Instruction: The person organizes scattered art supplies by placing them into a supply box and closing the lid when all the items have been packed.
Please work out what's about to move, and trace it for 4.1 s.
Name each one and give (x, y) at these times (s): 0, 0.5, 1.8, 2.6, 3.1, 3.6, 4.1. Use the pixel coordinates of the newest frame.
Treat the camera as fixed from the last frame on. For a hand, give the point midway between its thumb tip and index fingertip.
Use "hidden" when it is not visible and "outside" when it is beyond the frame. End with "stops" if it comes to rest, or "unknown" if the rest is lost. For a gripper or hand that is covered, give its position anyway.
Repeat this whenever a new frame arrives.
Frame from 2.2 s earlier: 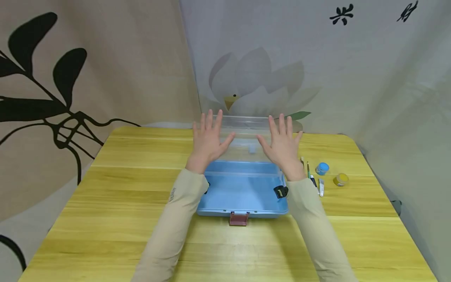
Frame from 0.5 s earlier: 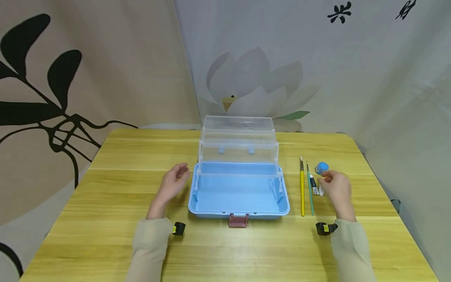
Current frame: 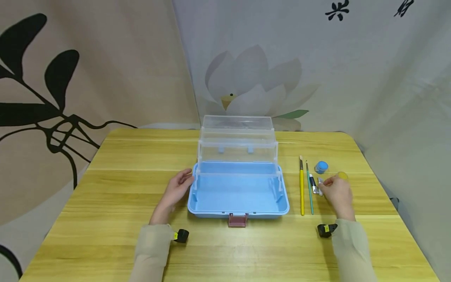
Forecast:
white paint tube: (320, 186) (320, 184) (289, 164) (235, 160) (222, 164) stops
right hand: (317, 186) (317, 188) (289, 168) (233, 162) (221, 164) (220, 164) (226, 160)

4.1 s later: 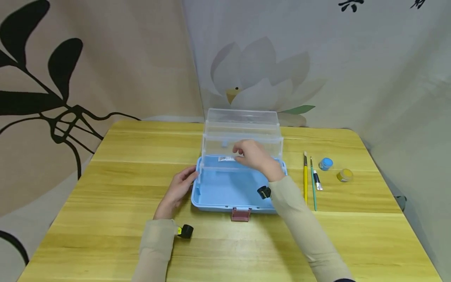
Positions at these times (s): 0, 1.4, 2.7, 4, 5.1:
black paint tube: (317, 180) (317, 180) (315, 175) (315, 167) (273, 155)
right hand: (230, 155) (299, 162) (313, 178) (311, 170) (270, 157)

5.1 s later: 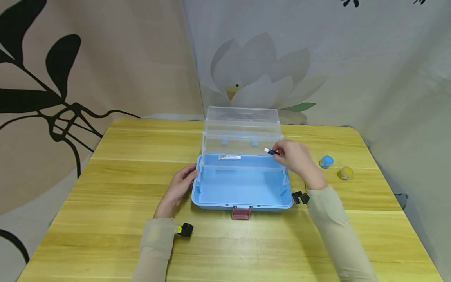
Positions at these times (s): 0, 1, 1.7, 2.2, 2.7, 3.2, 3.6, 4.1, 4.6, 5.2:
black paint tube: (273, 153) (257, 157) stops
yellow paintbrush: (306, 186) (306, 186) (306, 186) (306, 186) (306, 186) (306, 186) (308, 180) (306, 178) (306, 176) (311, 157)
right hand: (270, 155) (253, 159) (256, 155) (281, 154) (297, 164) (300, 172) (302, 173) (302, 176) (303, 176) (306, 159)

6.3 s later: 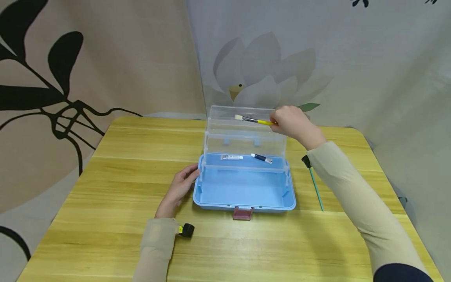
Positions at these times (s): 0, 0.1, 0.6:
yellow paintbrush: (270, 123) (265, 123) (253, 125)
right hand: (271, 127) (266, 126) (251, 127)

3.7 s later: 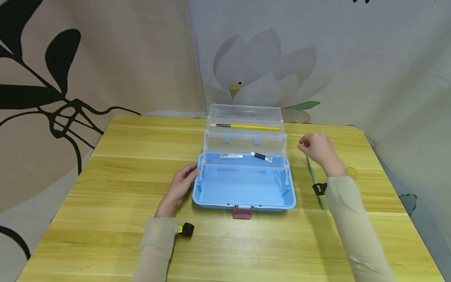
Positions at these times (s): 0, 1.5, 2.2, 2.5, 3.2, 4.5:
thin green paintbrush: (314, 181) (316, 177) (313, 142) (301, 128) (256, 121) (239, 131)
right hand: (296, 145) (313, 174) (310, 145) (301, 132) (259, 122) (240, 127)

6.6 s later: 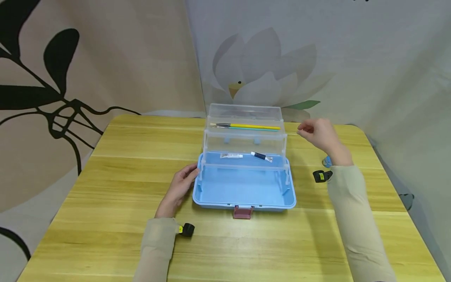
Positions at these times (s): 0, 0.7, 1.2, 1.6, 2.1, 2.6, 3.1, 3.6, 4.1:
yellow paint jar: (348, 172) (348, 172) (348, 172) (348, 172) (349, 172) (349, 172) (353, 168) (347, 154) (316, 131)
right hand: (294, 131) (326, 148) (348, 157) (351, 165) (345, 172) (345, 173) (348, 170) (344, 154) (312, 133)

